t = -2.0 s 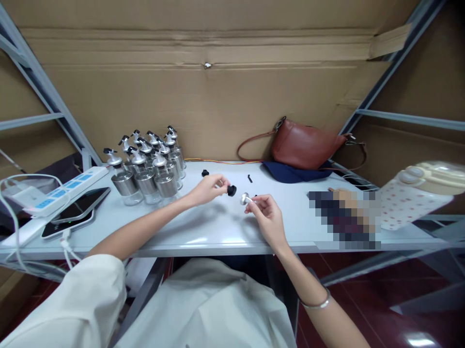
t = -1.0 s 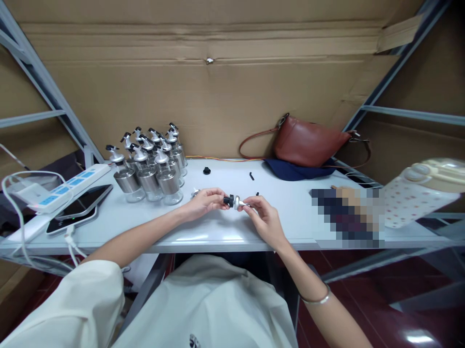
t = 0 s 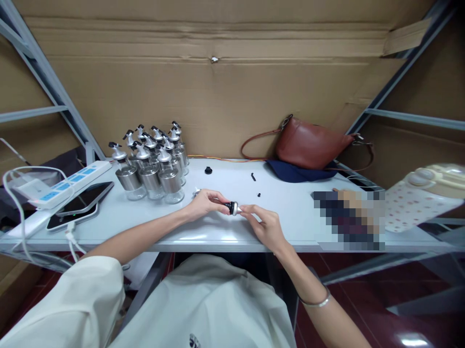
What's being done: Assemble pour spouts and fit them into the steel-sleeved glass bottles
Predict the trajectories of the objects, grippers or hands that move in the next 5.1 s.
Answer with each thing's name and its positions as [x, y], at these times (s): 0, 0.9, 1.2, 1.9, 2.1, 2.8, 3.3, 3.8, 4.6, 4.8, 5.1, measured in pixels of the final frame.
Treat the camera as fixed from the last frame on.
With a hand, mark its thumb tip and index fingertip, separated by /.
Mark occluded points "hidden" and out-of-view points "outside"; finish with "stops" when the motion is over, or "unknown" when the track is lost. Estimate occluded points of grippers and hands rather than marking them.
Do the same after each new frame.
black ribbed stopper: [230, 208] [234, 205] [238, 203] [240, 207] [239, 207] [238, 209] [236, 215] [236, 218] [235, 205] [233, 201] [230, 200]
silver pour spout: [237, 209] [240, 204] hidden hidden hidden [238, 216] [237, 209] [236, 210] [235, 197] [233, 194] [231, 192]
left hand: [231, 213]/[229, 205] [238, 211]/[229, 207] [235, 205]/[234, 204] [237, 209]/[239, 201] [238, 209]/[237, 201] [239, 216]/[234, 208] [238, 224]/[231, 214] [233, 225]/[233, 216] [236, 211]/[239, 199] [233, 207]/[237, 195] [230, 204]/[236, 195]
right hand: [244, 214]/[238, 214] [242, 209]/[241, 202] [241, 210]/[240, 200] [240, 211]/[236, 202] [240, 212]/[235, 202] [239, 215]/[237, 206] [239, 222]/[238, 217] [240, 225]/[243, 221] [241, 208]/[237, 205] [253, 191]/[248, 190] [257, 177]/[259, 178]

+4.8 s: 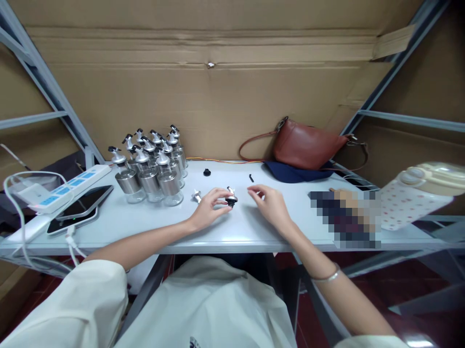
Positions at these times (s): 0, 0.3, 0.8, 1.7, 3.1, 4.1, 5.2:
black ribbed stopper: [231, 203] [228, 201] [227, 200] [233, 212] [235, 214] [235, 214] [240, 210]
silver pour spout: [231, 195] [229, 194] [229, 193] [236, 203] [238, 205] [239, 205] [243, 202]
black spout lever: [251, 178] [251, 178] [248, 179] [243, 195] [241, 200] [243, 198] [244, 193]
left hand: [231, 209]/[235, 197] [228, 206]/[234, 197] [228, 205]/[232, 197] [235, 218]/[242, 210] [235, 221]/[243, 211] [236, 219]/[242, 209] [218, 179]/[224, 168]
right hand: [250, 192]/[246, 192] [255, 178]/[257, 179] [253, 180]/[254, 180] [246, 203]/[248, 204] [243, 205]/[247, 208] [245, 205]/[243, 201] [242, 207]/[236, 202]

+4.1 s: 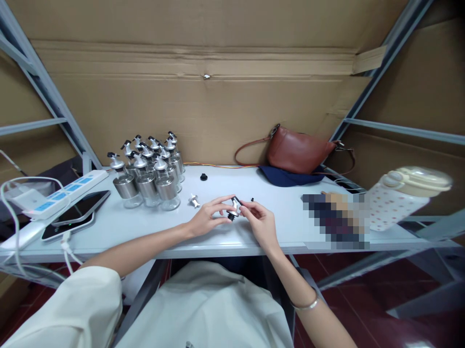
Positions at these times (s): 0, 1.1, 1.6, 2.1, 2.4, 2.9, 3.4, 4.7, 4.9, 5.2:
black ribbed stopper: [231, 217] [236, 213] [233, 215] [233, 215] [235, 214] [239, 213] [243, 212] [223, 192] stops
silver pour spout: [235, 208] [239, 205] [235, 209] [235, 208] [235, 208] [242, 204] [246, 204] [224, 182] [227, 180] [227, 180]
black spout lever: [238, 201] [239, 197] [236, 200] [236, 199] [236, 198] [243, 196] [248, 195] [227, 172] [230, 171] [233, 170]
steel-sleeved glass bottle: hidden hidden hidden hidden [157, 127] [216, 141] [219, 222] [216, 216] stops
left hand: [232, 221]/[237, 212] [214, 183]/[220, 172] [168, 134]/[165, 132] unknown
right hand: [240, 208]/[238, 205] [237, 210]/[232, 206] [233, 211]/[228, 210] [233, 211]/[229, 210] [233, 212]/[229, 211] [239, 207]/[236, 203] [244, 209]/[239, 203] [223, 193]/[215, 182] [221, 196]/[219, 181] [222, 196]/[225, 180]

